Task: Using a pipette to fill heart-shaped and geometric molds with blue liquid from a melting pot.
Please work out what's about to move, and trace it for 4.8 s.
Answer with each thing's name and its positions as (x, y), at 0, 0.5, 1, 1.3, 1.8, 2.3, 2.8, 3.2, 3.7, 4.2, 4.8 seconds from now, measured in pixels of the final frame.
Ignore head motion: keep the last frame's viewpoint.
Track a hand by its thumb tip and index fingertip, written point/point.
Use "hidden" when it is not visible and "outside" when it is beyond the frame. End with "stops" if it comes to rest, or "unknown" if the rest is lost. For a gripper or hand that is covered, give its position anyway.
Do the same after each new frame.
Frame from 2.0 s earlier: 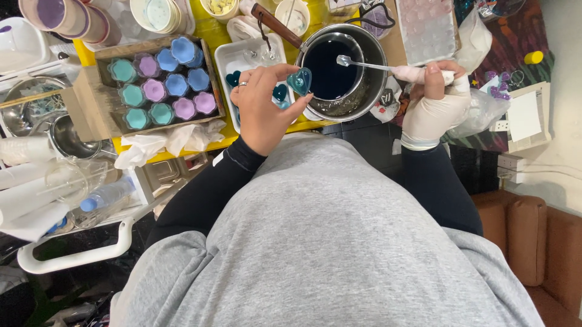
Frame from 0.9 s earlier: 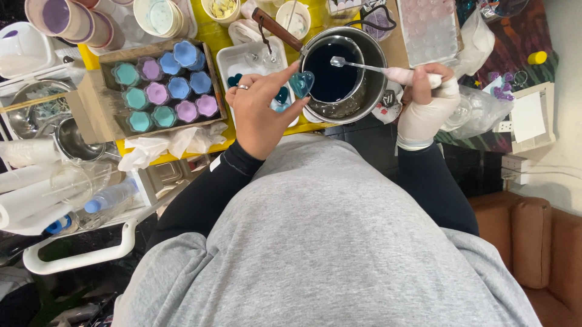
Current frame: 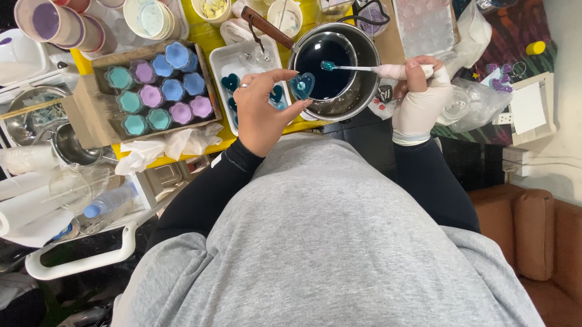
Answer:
clear heart-shaped mold: (302, 85) (310, 79) (315, 80) (315, 80) (315, 77) (315, 78) (305, 80) (301, 78) (309, 80) (313, 83) (309, 80)
long metal spoon with pink wrapped handle: (378, 70) (391, 71) (380, 83) (372, 94) (377, 94) (376, 90) (378, 73) (368, 68) (389, 70) (382, 87) (389, 80)
left hand: (307, 103)/(294, 77) (315, 97)/(300, 72) (320, 98)/(306, 72) (320, 97)/(306, 72) (321, 95)/(306, 70) (320, 96)/(305, 70) (311, 99)/(294, 72) (309, 98)/(290, 72) (315, 98)/(299, 72) stops
right hand: (414, 60)/(413, 62) (434, 59)/(435, 60) (416, 81)/(420, 76) (400, 101)/(406, 104) (401, 102)/(408, 103) (406, 94)/(411, 92) (406, 70)/(409, 66) (401, 58)/(401, 59) (433, 60)/(432, 63) (417, 87)/(422, 84) (422, 86)/(424, 82)

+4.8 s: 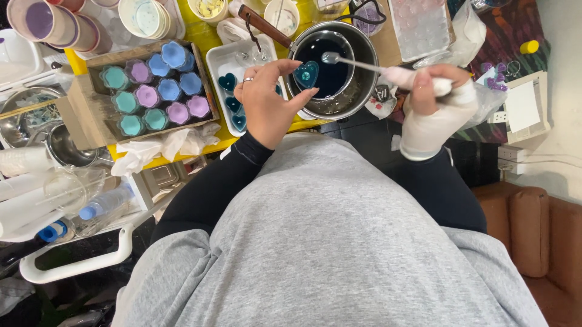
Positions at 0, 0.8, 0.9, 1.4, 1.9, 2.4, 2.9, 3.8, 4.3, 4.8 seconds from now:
clear heart-shaped mold: (306, 74) (298, 74) (299, 73) (312, 76) (311, 78) (301, 73) (286, 72) (311, 81) (308, 82) (300, 78)
long metal spoon with pink wrapped handle: (386, 72) (374, 64) (378, 62) (378, 76) (370, 91) (388, 70) (366, 67) (376, 83) (361, 96) (365, 76)
left hand: (313, 92)/(296, 67) (305, 91)/(287, 68) (306, 91)/(289, 67) (318, 93)/(302, 68) (317, 96)/(300, 70) (308, 90)/(291, 65) (294, 90)/(275, 65) (316, 98)/(300, 72) (314, 99)/(299, 73) (308, 97)/(289, 72)
right hand: (418, 77)/(420, 74) (411, 54)/(410, 55) (417, 53)/(417, 56) (418, 68)/(419, 67) (400, 101)/(406, 104) (420, 74)/(424, 71) (400, 59)/(401, 60) (414, 80)/(416, 76) (386, 111)/(392, 113) (389, 73)/(392, 69)

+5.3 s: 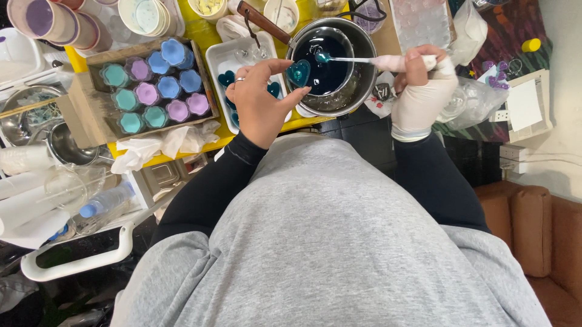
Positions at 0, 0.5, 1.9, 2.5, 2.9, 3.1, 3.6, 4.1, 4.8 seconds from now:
clear heart-shaped mold: (298, 73) (311, 72) (292, 71) (306, 76) (313, 73) (311, 74) (309, 74) (304, 75) (310, 71)
long metal spoon with pink wrapped handle: (376, 61) (377, 69) (364, 67) (385, 67) (378, 76) (371, 84) (381, 77) (366, 69) (388, 66)
left hand: (306, 92)/(288, 67) (317, 91)/(301, 64) (302, 90)/(284, 66) (312, 95)/(295, 68) (317, 92)/(302, 65) (316, 92)/(301, 65) (315, 92)/(298, 67) (310, 94)/(293, 69) (317, 89)/(300, 64)
right hand: (415, 51)/(415, 53) (418, 61)/(419, 61) (396, 59)/(397, 58) (432, 56)/(431, 61) (418, 75)/(418, 76) (404, 96)/(406, 99) (413, 85)/(414, 85) (398, 63)/(398, 61) (431, 58)/(429, 63)

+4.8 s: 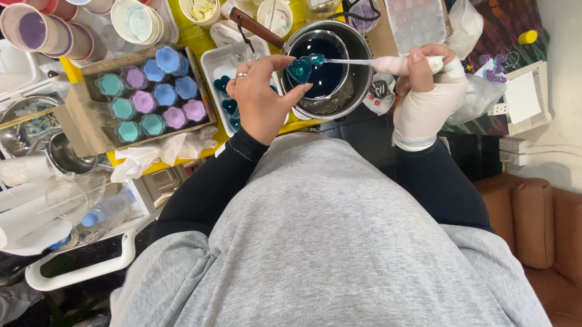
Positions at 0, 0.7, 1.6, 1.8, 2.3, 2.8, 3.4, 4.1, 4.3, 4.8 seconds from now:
clear heart-shaped mold: (300, 70) (303, 71) (289, 73) (292, 75) (305, 74) (304, 73) (296, 74) (297, 76) (302, 78) (302, 80)
long metal spoon with pink wrapped handle: (376, 63) (358, 83) (358, 64) (366, 61) (377, 66) (357, 87) (358, 67) (374, 64) (370, 72) (358, 92)
left hand: (307, 88)/(289, 63) (309, 89)/(291, 63) (297, 90)/(278, 67) (298, 93)/(280, 68) (311, 92)/(294, 66) (310, 92)/(293, 66) (303, 92)/(286, 67) (304, 95)/(287, 71) (308, 95)/(291, 70) (310, 98)/(292, 72)
right hand: (418, 54)/(416, 58) (386, 94)/(390, 95) (390, 55)/(391, 54) (401, 50)/(400, 52) (420, 54)/(420, 57) (389, 95)/(391, 99) (385, 62)/(387, 59) (416, 53)/(415, 58) (413, 63)/(412, 64) (388, 103)/(391, 110)

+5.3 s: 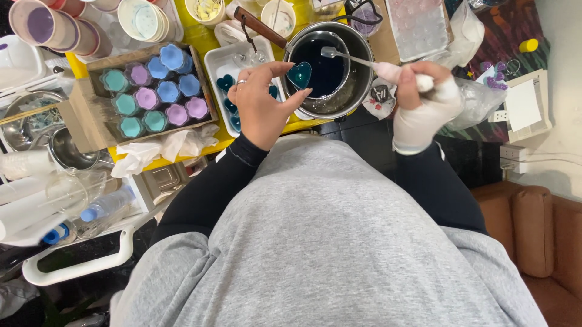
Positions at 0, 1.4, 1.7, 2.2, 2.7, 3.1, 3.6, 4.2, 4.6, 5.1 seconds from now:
clear heart-shaped mold: (299, 74) (312, 73) (311, 72) (294, 78) (289, 83) (305, 75) (314, 70) (302, 67) (294, 72) (300, 77)
long metal spoon with pink wrapped handle: (377, 67) (375, 77) (366, 88) (370, 70) (364, 70) (384, 63) (379, 79) (379, 68) (360, 62) (374, 60)
left hand: (307, 93)/(289, 69) (319, 92)/(303, 65) (317, 91)/(303, 65) (301, 96)/(286, 74) (297, 100)/(280, 77) (312, 94)/(296, 69) (320, 88)/(302, 60) (309, 87)/(290, 60) (303, 92)/(285, 66) (307, 96)/(289, 70)
right hand: (406, 73)/(410, 70) (412, 74)/(411, 75) (395, 100)/(399, 103) (397, 75)/(400, 72) (397, 62)/(396, 63) (428, 56)/(428, 58) (415, 85)/(416, 85) (410, 79)/(414, 77) (389, 53)/(392, 52) (414, 50)/(414, 52)

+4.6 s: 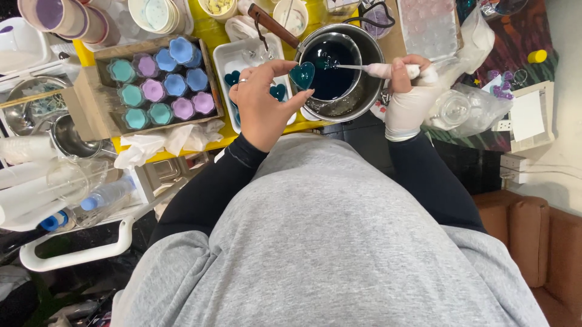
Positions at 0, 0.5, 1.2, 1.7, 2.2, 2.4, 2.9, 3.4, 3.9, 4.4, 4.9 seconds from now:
clear heart-shaped mold: (302, 74) (307, 80) (312, 82) (306, 82) (303, 82) (305, 83) (314, 80) (311, 81) (307, 78) (299, 80) (311, 82)
long metal spoon with pink wrapped handle: (368, 68) (382, 67) (368, 94) (384, 75) (365, 69) (375, 68) (380, 81) (363, 99) (371, 81) (372, 73) (389, 76)
left hand: (310, 95)/(293, 68) (313, 99)/(297, 72) (317, 99)/(302, 73) (312, 101)/(297, 74) (310, 102)/(294, 74) (311, 101)/(295, 74) (319, 98)/(305, 72) (318, 100)/(302, 73) (314, 96)/(298, 72) (308, 98)/(290, 74) (317, 100)/(302, 75)
right hand: (398, 61)/(401, 61) (423, 60)/(423, 61) (398, 106)/(402, 107) (417, 81)/(418, 77) (396, 65)/(395, 64) (413, 62)/(411, 62) (421, 80)/(419, 82) (390, 111)/(395, 113) (392, 90)/(395, 90) (405, 67)/(403, 67) (430, 71)/(428, 73)

